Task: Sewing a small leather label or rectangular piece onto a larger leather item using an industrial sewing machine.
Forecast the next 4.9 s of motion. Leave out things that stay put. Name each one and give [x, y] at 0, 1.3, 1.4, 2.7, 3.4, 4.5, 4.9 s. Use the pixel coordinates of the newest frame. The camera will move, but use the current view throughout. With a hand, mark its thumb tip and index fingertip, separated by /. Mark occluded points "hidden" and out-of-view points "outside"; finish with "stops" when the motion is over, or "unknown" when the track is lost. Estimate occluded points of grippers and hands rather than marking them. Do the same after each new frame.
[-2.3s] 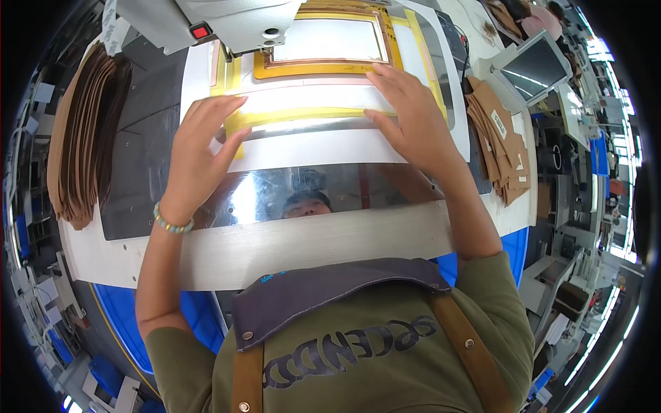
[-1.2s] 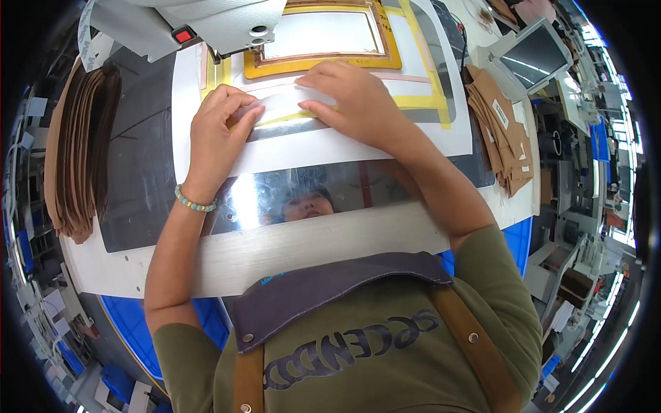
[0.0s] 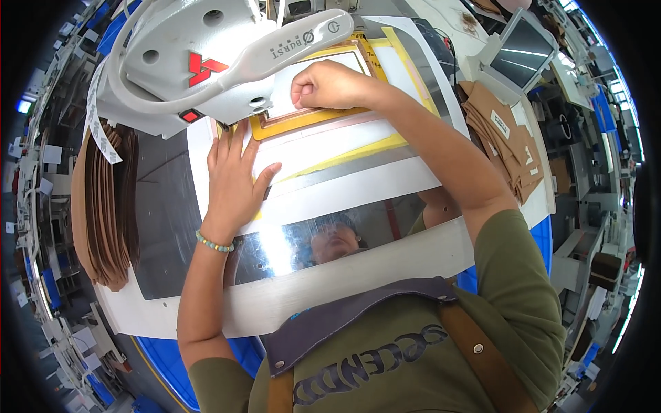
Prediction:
thin white backing sheet: [336, 101] [316, 83] [315, 84] stops
large brown leather panel: hidden hidden hidden [77, 233] [79, 185] [167, 215] [174, 202]
left hand: [275, 164]/[255, 135] [272, 160]/[258, 135] [272, 160]/[258, 135] [103, 165]/[98, 163] [83, 193]/[85, 191] [197, 253]/[194, 250] [179, 276]/[176, 265]
right hand: [300, 106]/[299, 105] [371, 88]/[368, 93] [370, 87]/[368, 92] [373, 65]/[361, 68] [376, 64]/[363, 69] [264, 210]/[246, 199] [247, 186]/[243, 187]

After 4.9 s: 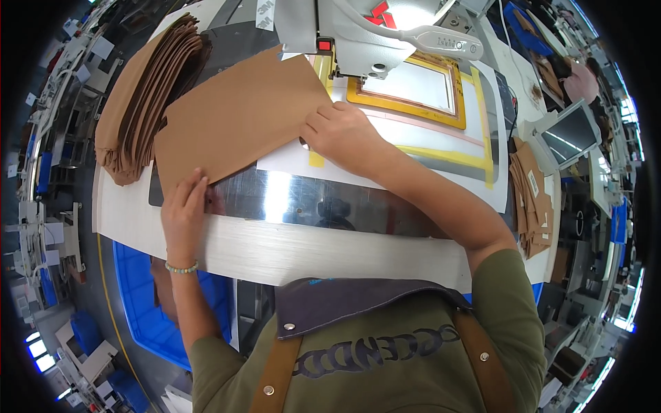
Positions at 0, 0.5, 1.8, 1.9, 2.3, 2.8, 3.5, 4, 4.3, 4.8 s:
large brown leather panel: [240, 119] [273, 101] [413, 86] [413, 83] [408, 82] [403, 84] [412, 88] [401, 84] [410, 86] [407, 86]
small brown pocket piece with white label: [530, 182] [530, 182] [530, 182] [530, 182] [530, 182] [530, 182] [530, 182] [523, 175] [496, 105] [398, 84]
left hand: [202, 193]/[206, 180] [177, 164]/[179, 157] [302, 123]/[315, 96] [301, 123]/[314, 97] [304, 121]/[311, 94] [309, 125]/[315, 98] [297, 121]/[307, 96] [291, 119]/[301, 92] [305, 108]/[317, 84] [333, 90]/[341, 77]
right hand: [317, 136]/[314, 135] [358, 132]/[360, 133] [470, 155]/[476, 136] [470, 155]/[476, 136] [471, 155]/[476, 134] [475, 155]/[477, 136] [478, 154]/[484, 135] [531, 173]/[532, 174] [512, 113]/[509, 106] [402, 78]/[394, 73]

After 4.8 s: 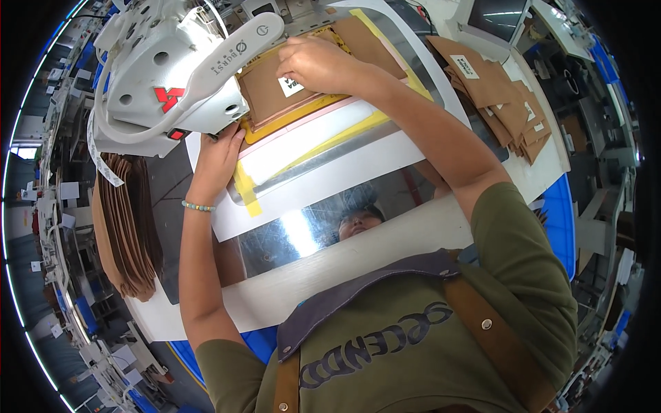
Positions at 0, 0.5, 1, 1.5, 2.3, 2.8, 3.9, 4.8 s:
large brown leather panel: [302, 78] [304, 80] [305, 77] [301, 78] [300, 74] [293, 100] [314, 125] [305, 123]
small brown pocket piece with white label: [291, 83] [295, 83] [296, 78] [293, 78] [292, 76] [286, 102] [313, 123] [309, 124]
left hand: [239, 133]/[241, 115] [243, 125]/[247, 107] [240, 107]/[248, 87] [233, 109]/[241, 90] [235, 113]/[238, 84] [225, 120]/[229, 107] [271, 168]/[277, 144] [293, 157]/[288, 128]
right hand: [288, 77]/[280, 78] [288, 99]/[270, 103] [284, 109]/[258, 125] [279, 110]/[256, 120] [276, 111]/[258, 120] [274, 106]/[257, 111] [366, 98]/[347, 88] [365, 103]/[343, 85]

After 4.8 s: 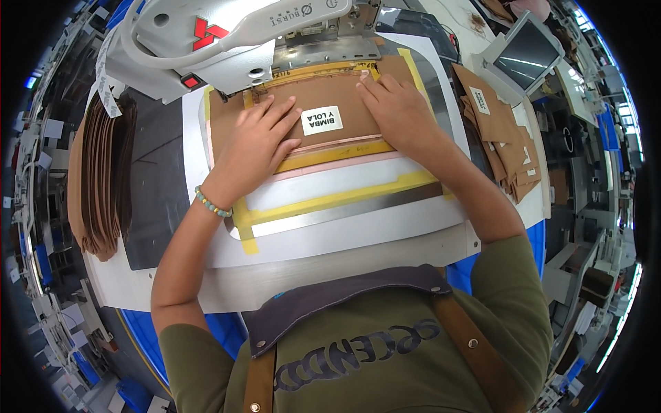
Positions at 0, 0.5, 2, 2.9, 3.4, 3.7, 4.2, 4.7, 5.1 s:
large brown leather panel: [315, 112] [297, 115] [230, 136] [226, 135] [225, 120] [225, 105] [225, 92] stops
small brown pocket piece with white label: [318, 114] [300, 116] [228, 136] [224, 135] [221, 118] [224, 107] [221, 94] stops
left hand: [294, 142]/[297, 112] [294, 140]/[296, 111] [249, 142]/[255, 117] [258, 177]/[268, 145] [258, 159]/[268, 127] [255, 140]/[263, 112] [244, 117]/[247, 99] [160, 131]/[152, 116] [162, 131]/[157, 113]
right hand: [378, 108]/[362, 85] [357, 109]/[342, 89] [301, 129]/[293, 112] [291, 167]/[275, 156] [291, 152]/[275, 142] [298, 134]/[284, 123] [301, 123]/[293, 115] [311, 121]/[301, 111] [355, 155]/[346, 119]

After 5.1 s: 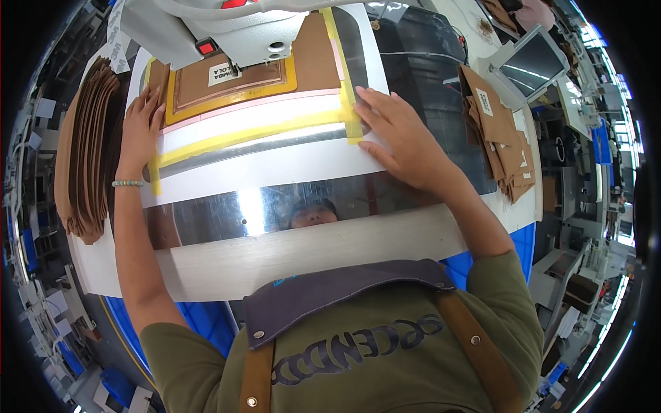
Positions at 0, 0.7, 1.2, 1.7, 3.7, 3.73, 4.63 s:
large brown leather panel: [233, 70] [321, 57] [258, 67] [144, 185] hidden hidden hidden
small brown pocket piece with white label: [227, 74] [227, 74] [254, 63] [141, 205] hidden hidden hidden
thin white backing sheet: hidden hidden hidden [319, 117] [323, 109] [326, 107] [350, 60]
left hand: [160, 106]/[157, 87] [240, 78]/[233, 73] [169, 91]/[169, 96] [119, 262]/[121, 263] [259, 116]/[256, 102] [269, 113]/[264, 100] [276, 122]/[263, 95]
right hand: [364, 143]/[358, 106] [325, 124]/[322, 105] [312, 133]/[299, 118] [320, 120]/[313, 103] [320, 113]/[317, 102] [321, 112]/[317, 102] [324, 57]/[323, 56]

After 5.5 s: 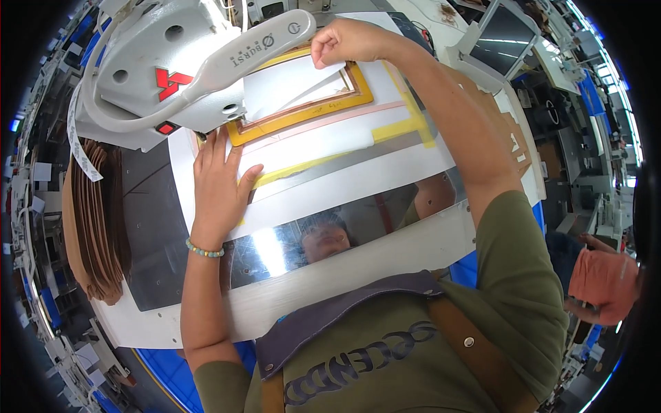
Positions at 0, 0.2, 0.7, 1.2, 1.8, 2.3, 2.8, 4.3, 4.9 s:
large brown leather panel: [72, 222] [72, 222] [72, 222] [72, 222] [72, 222] [72, 222] [74, 227] [170, 199] [244, 114]
left hand: [259, 167]/[238, 136] [258, 166]/[238, 137] [255, 166]/[240, 137] [259, 163]/[240, 139] [261, 163]/[240, 138] [261, 164]/[236, 136] [84, 207]/[77, 203] [153, 297]/[148, 289] [178, 181]/[180, 169]
right hand: [317, 71]/[317, 69] [339, 86]/[339, 85] [344, 88]/[343, 89] [349, 82]/[347, 89] [344, 84]/[346, 89] [257, 104]/[247, 114] [362, 63]/[347, 60] [241, 194]/[237, 196] [353, 122]/[352, 122]

